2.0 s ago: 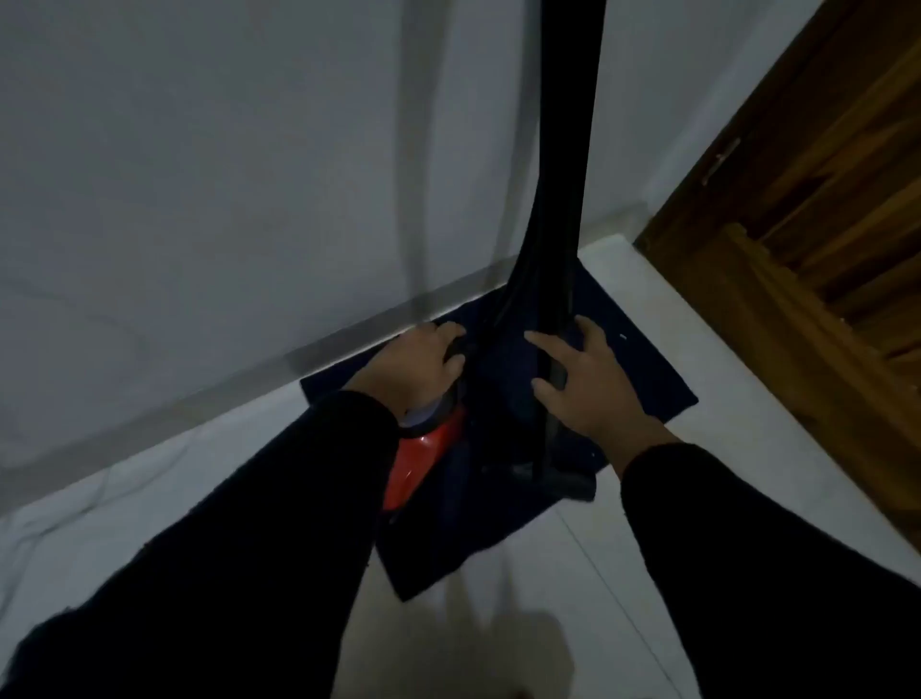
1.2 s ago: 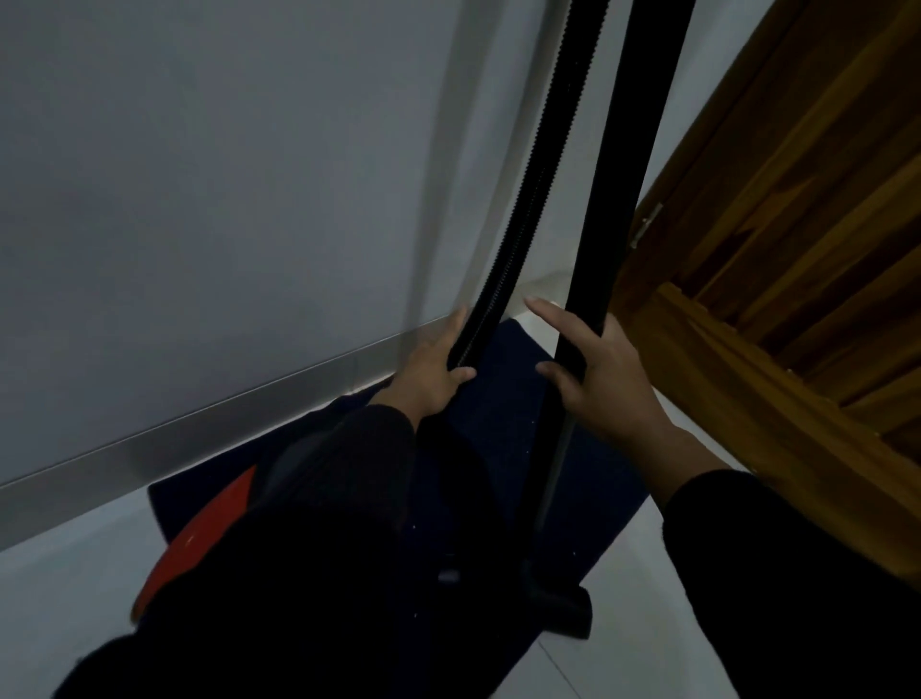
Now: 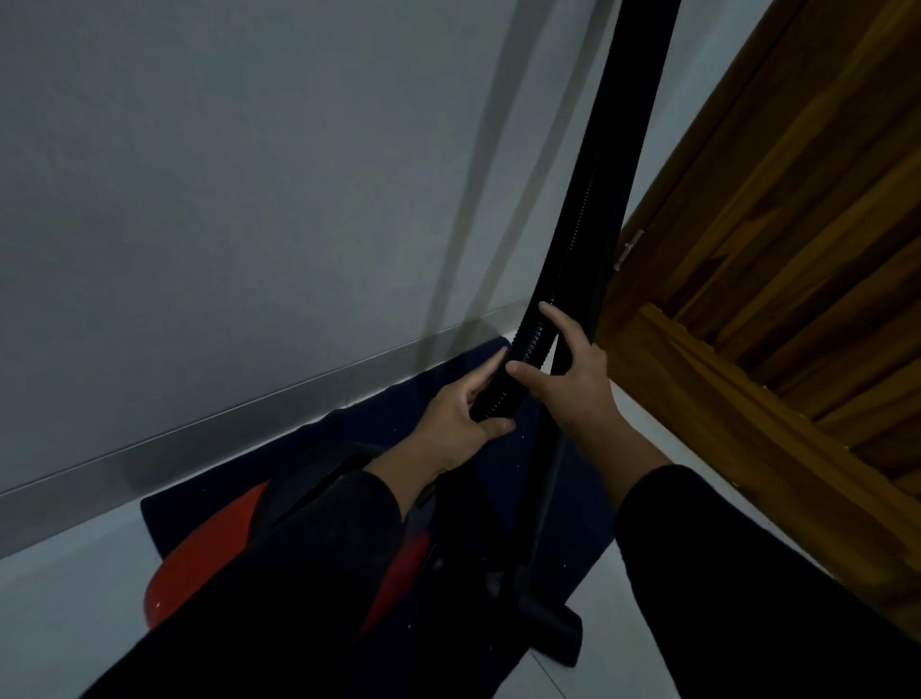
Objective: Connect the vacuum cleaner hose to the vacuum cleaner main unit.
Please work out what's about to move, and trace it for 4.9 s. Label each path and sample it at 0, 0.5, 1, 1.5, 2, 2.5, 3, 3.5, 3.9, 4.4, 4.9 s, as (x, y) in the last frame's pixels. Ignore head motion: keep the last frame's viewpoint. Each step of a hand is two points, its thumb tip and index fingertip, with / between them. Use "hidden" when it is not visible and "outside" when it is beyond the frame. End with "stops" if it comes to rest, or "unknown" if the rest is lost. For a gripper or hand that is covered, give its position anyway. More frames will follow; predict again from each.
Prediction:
red and black vacuum main unit: (256, 519) (256, 519) (302, 603) (325, 615) outside hidden hidden hidden hidden hidden hidden
black ribbed vacuum hose: (573, 216) (565, 224) (571, 240) (591, 240) outside hidden hidden hidden hidden hidden hidden
black extension rod with floor nozzle: (587, 295) (583, 301) (582, 324) (598, 322) (913, 160) hidden hidden hidden hidden hidden hidden
left hand: (514, 428)/(505, 346) (514, 437)/(504, 353) (353, 538)/(378, 445) (378, 496)/(379, 431) (668, 447)/(587, 362) unknown
right hand: (507, 365)/(537, 303) (504, 364)/(536, 299) (501, 371)/(537, 305) (518, 371)/(550, 303) (795, 253)/(796, 155) unknown

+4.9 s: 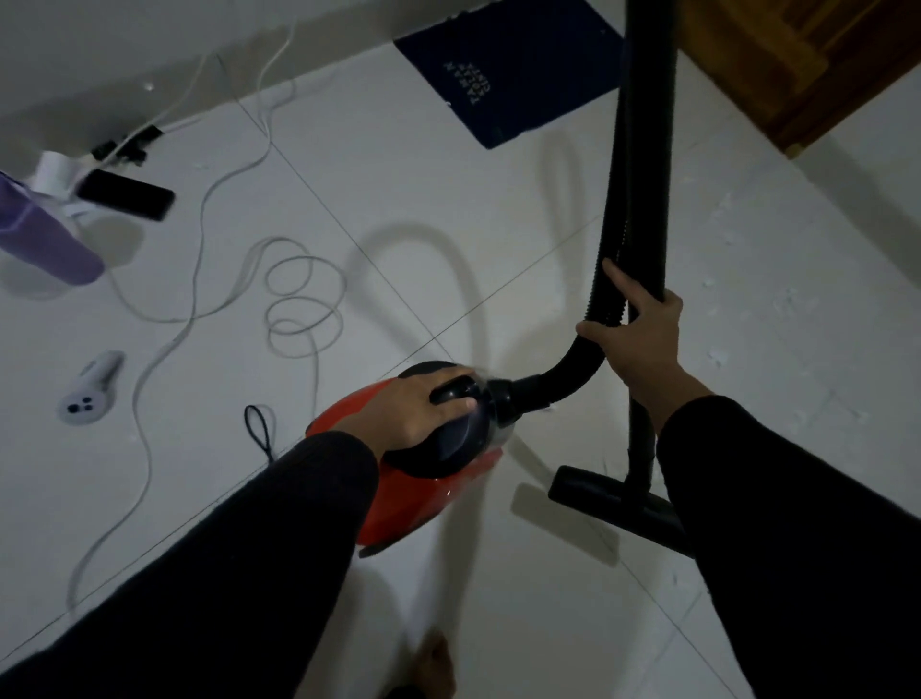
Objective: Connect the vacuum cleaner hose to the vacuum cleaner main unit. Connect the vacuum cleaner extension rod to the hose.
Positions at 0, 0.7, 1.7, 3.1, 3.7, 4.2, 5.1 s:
red and black vacuum main unit: (422, 461) (407, 483) (380, 480) (337, 500) stops
black ribbed vacuum hose: (619, 216) (441, 206) (352, 225) (510, 357) (149, 300) outside outside
black extension rod with floor nozzle: (648, 259) (484, 292) (450, 299) (464, 302) (421, 454) (289, 540) (382, 612)
left hand: (472, 397)/(472, 365) (460, 424)/(462, 395) (327, 468)/(380, 421) (365, 309)/(359, 271) (363, 572)/(408, 402) (182, 693)/(264, 543) outside/(372, 586)
right hand: (582, 324)/(606, 259) (521, 385)/(514, 344) (501, 381)/(489, 349) (539, 348)/(553, 327) (487, 370)/(546, 415) (357, 456)/(404, 475) (403, 539)/(454, 520)

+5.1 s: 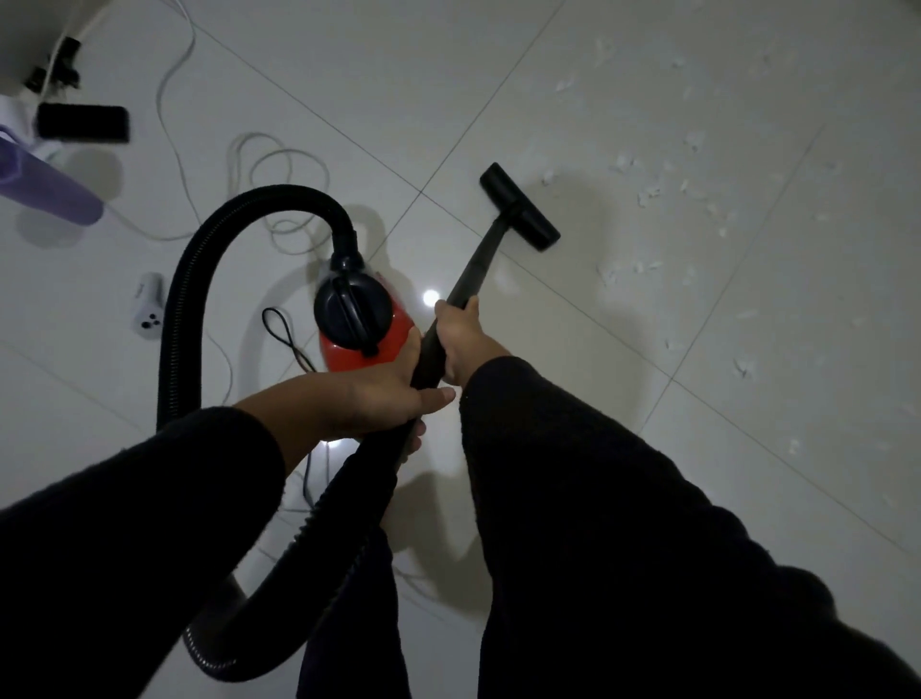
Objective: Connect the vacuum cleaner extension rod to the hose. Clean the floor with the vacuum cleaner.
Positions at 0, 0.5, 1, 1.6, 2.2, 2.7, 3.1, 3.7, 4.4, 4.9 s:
black ribbed vacuum hose: (184, 317) (286, 260) (328, 89) outside outside outside outside outside outside outside
black extension rod with floor nozzle: (436, 343) (534, 251) (565, 131) (608, 25) outside outside outside outside outside outside
left hand: (456, 388)/(425, 319) (568, 278)/(522, 231) (601, 129)/(564, 95) (634, 26)/(609, 2) outside outside outside outside outside outside
right hand: (438, 306)/(472, 296) (524, 227)/(534, 227) (553, 104)/(571, 109) (595, 10)/(611, 18) outside outside outside outside outside outside

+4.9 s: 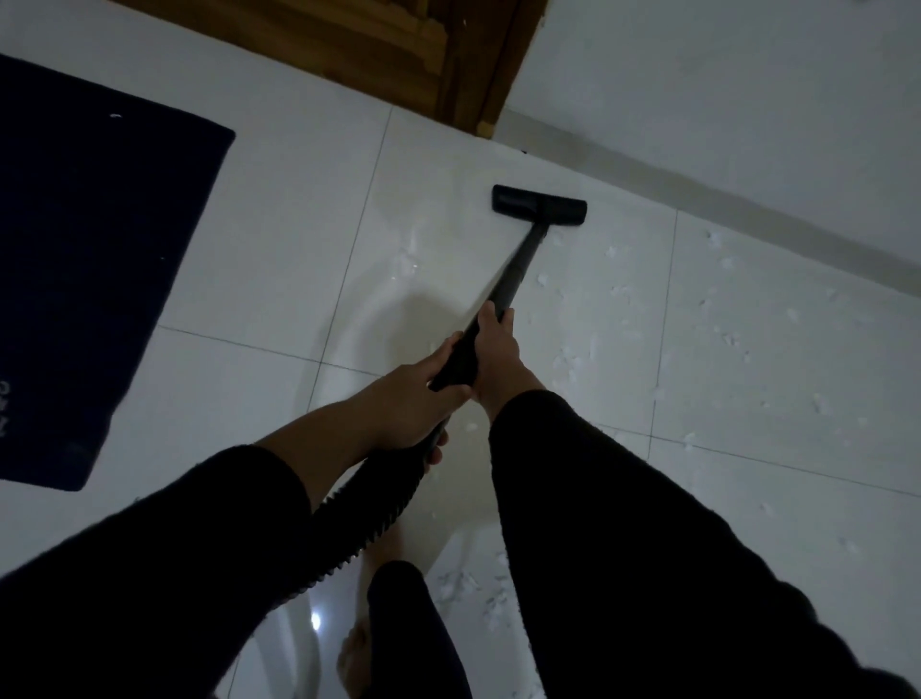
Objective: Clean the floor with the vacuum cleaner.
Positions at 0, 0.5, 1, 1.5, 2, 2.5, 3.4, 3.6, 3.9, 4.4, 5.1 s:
black ribbed vacuum hose: (345, 530) outside outside outside outside outside outside hidden hidden hidden hidden
black extension rod with floor nozzle: (478, 334) (467, 451) (444, 546) outside outside outside outside outside outside outside outside
left hand: (472, 383)/(467, 327) (460, 532)/(457, 449) (443, 650)/(445, 563) outside outside outside outside outside outside outside outside
right hand: (483, 308)/(488, 302) (478, 412)/(495, 400) (457, 495)/(471, 476) (414, 667)/(436, 616) outside outside outside outside outside outside outside

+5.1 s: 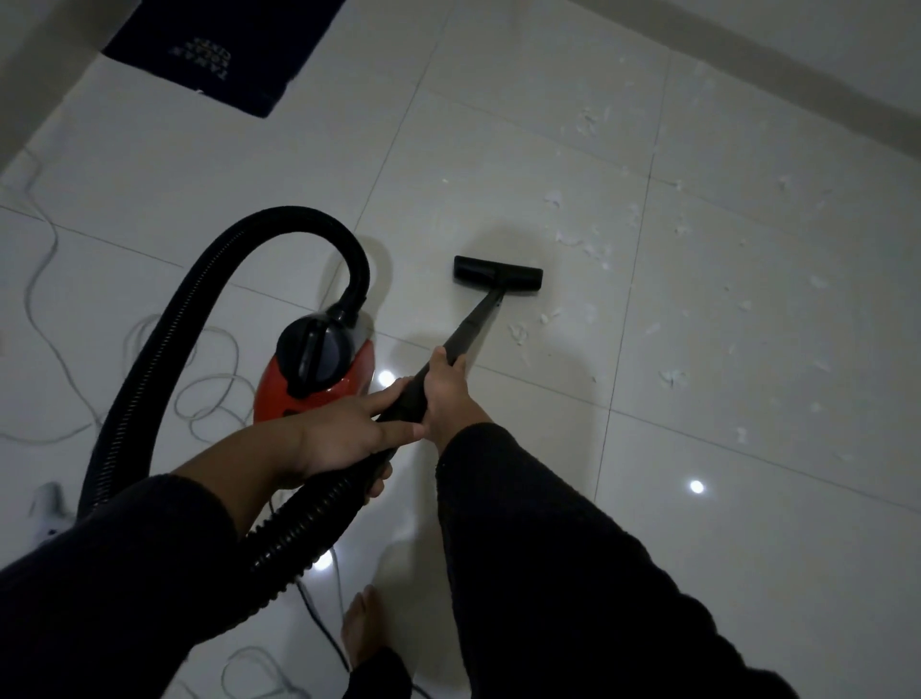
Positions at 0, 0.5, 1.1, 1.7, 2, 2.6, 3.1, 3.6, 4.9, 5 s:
black ribbed vacuum hose: (158, 360) (98, 410) (43, 496) (214, 507) (300, 476) (386, 286) (375, 208) (442, 163) (530, 68) (535, 58)
black extension rod with floor nozzle: (429, 379) (391, 458) (371, 545) (507, 512) (548, 470) (568, 385) (559, 286) (586, 200) (587, 47) (592, 38)
left hand: (428, 430)/(431, 385) (374, 519)/(397, 457) (348, 633)/(368, 537) (522, 593)/(502, 509) (580, 541)/(543, 467) (598, 424)/(570, 372) (580, 302)/(560, 268) (608, 202)/(584, 180) (594, 34)/(585, 25) (598, 26)/(589, 15)
right hand: (438, 347)/(462, 352) (414, 418)/(442, 421) (398, 493)/(430, 492) (509, 468)/(530, 463) (544, 431)/(557, 429) (568, 350)/(576, 352) (563, 258)/(571, 270) (594, 182)/(594, 198) (585, 50)/(592, 64) (589, 41)/(597, 57)

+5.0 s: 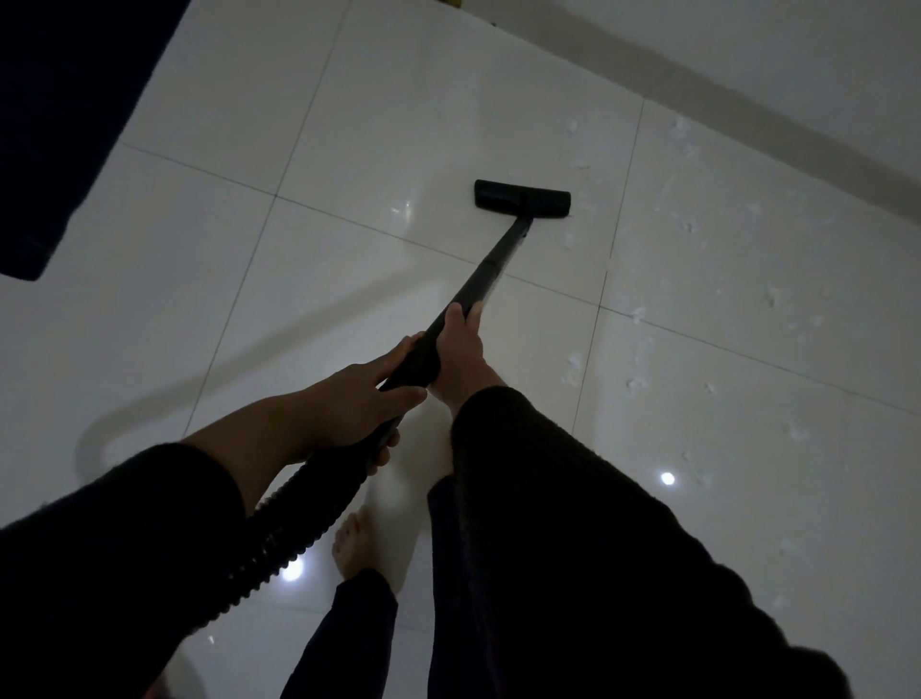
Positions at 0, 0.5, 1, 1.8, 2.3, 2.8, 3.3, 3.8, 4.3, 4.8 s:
black ribbed vacuum hose: (266, 540) (376, 332) (408, 181) (418, 8) (496, 47) (496, 70) (500, 126) (410, 251) (405, 362) (449, 533)
black extension rod with floor nozzle: (443, 331) (499, 204) (519, 104) outside (603, 26) (589, 37) (601, 88) (555, 191) (553, 268) (580, 374)
left hand: (426, 387)/(425, 324) (497, 228)/(491, 184) (518, 106)/(512, 77) outside (609, 8)/outside (603, 26)/(579, 8) (614, 79)/(592, 58) (556, 196)/(554, 164) (558, 292)/(549, 245) (601, 430)/(580, 361)
right hand: (450, 309)/(475, 303) (502, 186)/(520, 190) (525, 85)/(541, 100) outside/(581, 20) (610, 16)/(619, 42) (589, 26)/(597, 49) (606, 74)/(612, 95) (566, 177)/(582, 192) (560, 254)/(573, 262) (582, 345)/(595, 342)

